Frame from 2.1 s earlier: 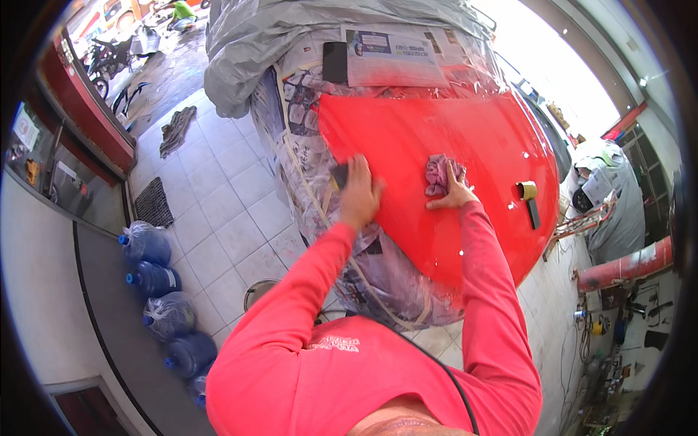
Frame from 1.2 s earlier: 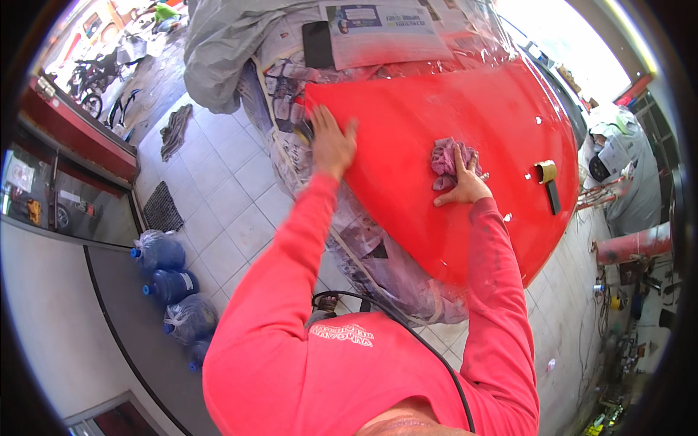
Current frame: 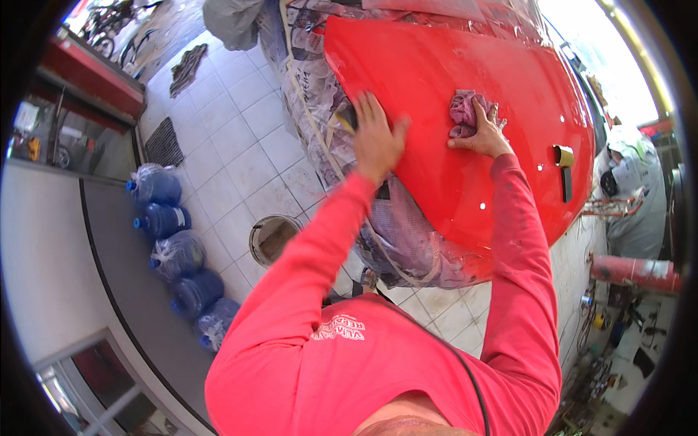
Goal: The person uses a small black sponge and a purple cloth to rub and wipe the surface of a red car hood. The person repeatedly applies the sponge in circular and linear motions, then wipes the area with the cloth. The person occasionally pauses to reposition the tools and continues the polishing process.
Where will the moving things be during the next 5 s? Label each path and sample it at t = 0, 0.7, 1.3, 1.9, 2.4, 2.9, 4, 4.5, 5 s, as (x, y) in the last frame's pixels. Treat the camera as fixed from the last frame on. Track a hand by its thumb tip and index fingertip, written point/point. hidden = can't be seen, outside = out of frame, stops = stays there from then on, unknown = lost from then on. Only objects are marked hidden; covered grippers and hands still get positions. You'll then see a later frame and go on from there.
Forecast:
small black and yellow sanding sponge: (349, 118) (365, 154) (350, 125) (298, 47) (326, 91) (376, 180) (358, 159) (375, 179) (402, 202)
crumpled purple cloth: (467, 112) (454, 113) (453, 119) (482, 149) (478, 146) (469, 139) (468, 140) (471, 142) (474, 145)
left hand: (407, 119)/(367, 95) (423, 147)/(378, 128) (406, 128)/(369, 102) (352, 47)/(326, 28) (381, 92)/(345, 71) (433, 170)/(388, 149) (422, 142)/(369, 129) (440, 167)/(386, 147) (451, 219)/(426, 182)
right hand: (450, 145)/(478, 99) (438, 123)/(461, 95) (440, 120)/(457, 112) (466, 160)/(481, 120) (458, 166)/(479, 125) (448, 158)/(473, 114) (449, 158)/(473, 116) unknown

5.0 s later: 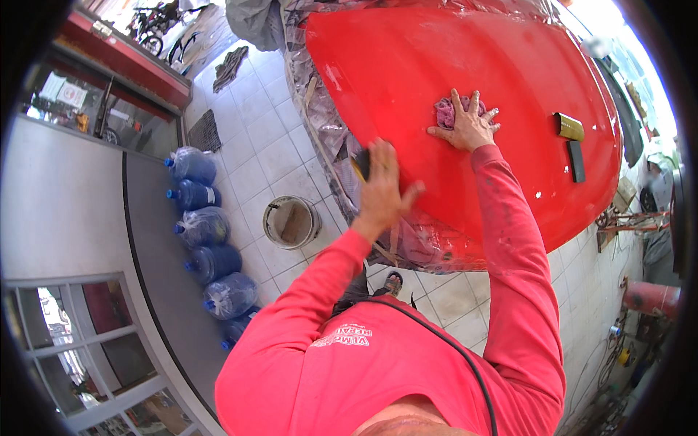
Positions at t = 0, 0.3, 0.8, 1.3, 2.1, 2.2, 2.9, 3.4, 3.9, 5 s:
small black and yellow sanding sponge: (362, 165) (287, 60) (282, 28) (308, 37) (361, 15) (348, 15) (320, 16) (297, 23) (292, 24) (359, 28)
crumpled purple cloth: (450, 112) (444, 110) (436, 83) (482, 131) (479, 129) (486, 138) (495, 155) (501, 161) (507, 167) hidden
left hand: (419, 184)/(387, 146) (327, 61)/(314, 43) (328, 33)/(315, 20) (347, 53)/(338, 31) (392, 38)/(376, 15) (383, 37)/(372, 15) (343, 40)/(347, 18) (335, 35)/(320, 18) (335, 30)/(308, 17) (400, 58)/(380, 28)
right hand: (427, 133)/(454, 91) (428, 116)/(445, 98) (427, 82)/(440, 70) (456, 143)/(496, 115) (453, 147)/(492, 116) (463, 153)/(501, 121) (470, 164)/(510, 139) unknown

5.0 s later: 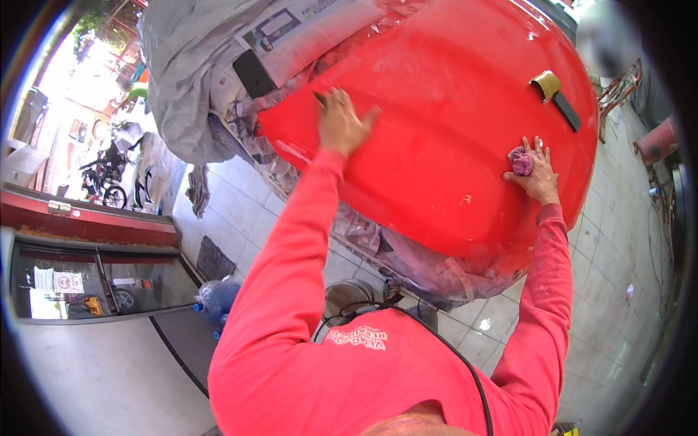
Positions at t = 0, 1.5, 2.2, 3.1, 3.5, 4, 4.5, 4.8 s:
small black and yellow sanding sponge: (321, 100) (311, 96) (289, 98) (418, 133) (346, 103) (372, 116) (332, 114) (311, 110)
crumpled purple cloth: hidden (515, 158) (519, 161) (524, 165) (518, 152) (512, 134) (526, 147) (525, 148)
left hand: (378, 111)/(339, 88) (372, 93)/(329, 79) (327, 121)/(318, 91) (446, 156)/(416, 119) (408, 113)/(365, 91) (435, 125)/(395, 102) (390, 103)/(343, 95) (370, 99)/(331, 92)

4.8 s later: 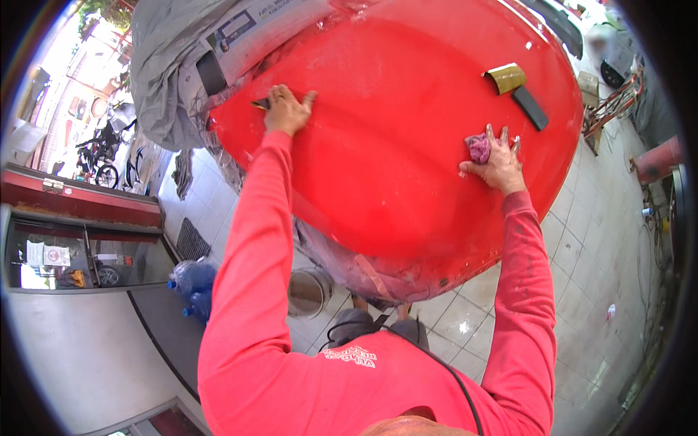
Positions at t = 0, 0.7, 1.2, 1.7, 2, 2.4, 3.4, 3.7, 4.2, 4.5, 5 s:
small black and yellow sanding sponge: (263, 105) (322, 118) (380, 146) (425, 190) (348, 159) (332, 154) (359, 173) (463, 223) (452, 212) (328, 148) (319, 149)
crumpled purple cloth: (479, 148) (496, 155) (487, 153) (493, 150) (480, 149) (476, 150) (474, 149) (479, 147) (488, 145) (478, 149) (476, 152)
left hand: (316, 95)/(284, 87) (367, 123)/(328, 97) (425, 160)/(386, 125) (477, 188)/(433, 164) (410, 140)/(357, 135) (381, 125)/(343, 132) (428, 161)/(380, 150) (502, 218)/(467, 196) (497, 211)/(462, 187) (393, 129)/(342, 126) (387, 131)/(337, 123)
right hand: (460, 171)/(490, 125) (477, 177)/(502, 131) (471, 166)/(482, 129) (484, 168)/(488, 125) (472, 171)/(475, 124) stops

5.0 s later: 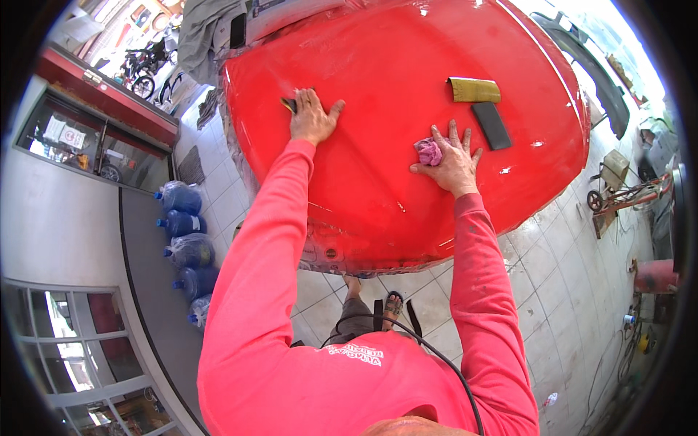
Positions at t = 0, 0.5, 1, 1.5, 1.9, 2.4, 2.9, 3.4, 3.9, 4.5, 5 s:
small black and yellow sanding sponge: (291, 105) (290, 110) (282, 116) (301, 150) (298, 92) (274, 73) (262, 62) (257, 66) (303, 97) (284, 79) (310, 137)
crumpled purple cloth: (429, 152) (436, 154) (442, 155) (445, 159) (451, 162) stops
left hand: (352, 108)/(316, 90) (329, 134)/(312, 105) (312, 141)/(306, 113) (331, 179)/(327, 142) (346, 101)/(315, 82) (323, 75)/(294, 63) (305, 60)/(280, 51) (308, 67)/(283, 58) (349, 112)/(322, 85) (329, 85)/(304, 69) (332, 172)/(335, 133)
right hand: (414, 174)/(438, 129) (411, 174)/(435, 128) (422, 174)/(448, 131) (425, 178)/(451, 133) (432, 182)/(455, 135) stops

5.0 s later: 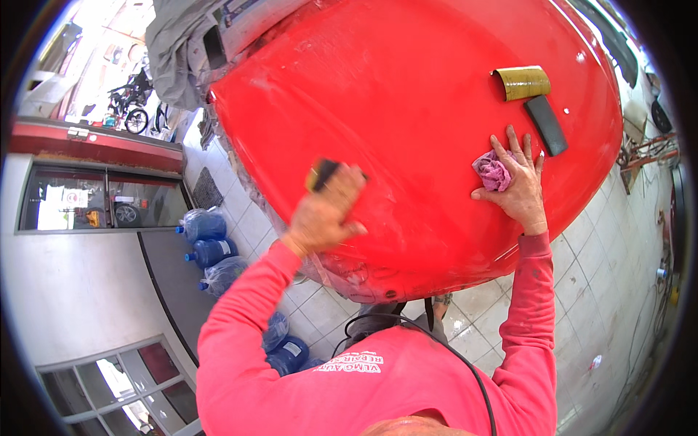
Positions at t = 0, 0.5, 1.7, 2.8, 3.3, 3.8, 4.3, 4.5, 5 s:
small black and yellow sanding sponge: (324, 175) (289, 127) (425, 241) (450, 270) (453, 272) (453, 272) (456, 262) (390, 221) (363, 205)
crumpled purple cloth: (492, 170) (482, 162) (452, 157) hidden (442, 166) (443, 166) (499, 179) (424, 195) (500, 124)
left hand: (363, 211)/(353, 163) (356, 132)/(312, 107) (469, 225)/(427, 212) (484, 242)/(444, 236) (488, 241)/(451, 237) (488, 243)/(455, 237) (464, 243)/(454, 231) (422, 215)/(403, 200) (415, 178)/(373, 175)
right hand: (474, 199)/(493, 138) (467, 190)/(487, 130) (468, 201)/(438, 126) unknown

